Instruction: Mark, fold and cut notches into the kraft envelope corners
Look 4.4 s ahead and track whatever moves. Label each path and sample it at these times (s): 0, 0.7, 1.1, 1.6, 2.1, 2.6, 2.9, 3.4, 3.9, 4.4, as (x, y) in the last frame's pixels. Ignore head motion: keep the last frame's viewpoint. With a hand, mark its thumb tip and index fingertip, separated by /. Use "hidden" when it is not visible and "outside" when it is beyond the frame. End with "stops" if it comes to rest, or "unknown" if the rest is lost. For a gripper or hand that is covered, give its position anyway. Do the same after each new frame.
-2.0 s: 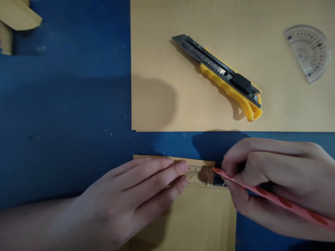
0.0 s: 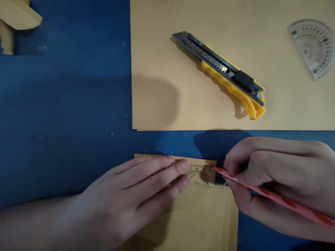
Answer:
pink pencil: (275, 197) (275, 196) (278, 199) (278, 200) (278, 199) (279, 199) (280, 199) (282, 200) (281, 200) (279, 201)
left hand: (163, 198)/(187, 181) (157, 193)/(186, 180) (157, 198)/(186, 183) (156, 196)/(185, 183) (157, 196)/(185, 183) (159, 199)/(187, 184) (158, 200)/(186, 185) (157, 198)/(185, 184) (159, 198)/(185, 184) (156, 200)/(185, 186)
right hand: (228, 165)/(246, 189) (242, 172)/(256, 195) (245, 180)/(258, 199) (242, 186)/(257, 199) (243, 186)/(257, 198) (243, 185)/(258, 202) (244, 177)/(260, 199) (240, 174)/(254, 196) (242, 175)/(255, 199) (232, 173)/(248, 192)

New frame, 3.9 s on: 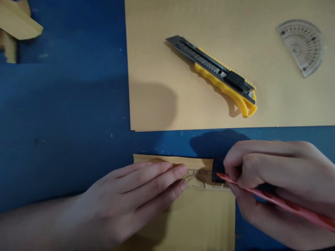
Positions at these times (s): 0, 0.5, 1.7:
right hand: (238, 175)/(250, 199) (228, 173)/(244, 193) (225, 175)/(248, 193)

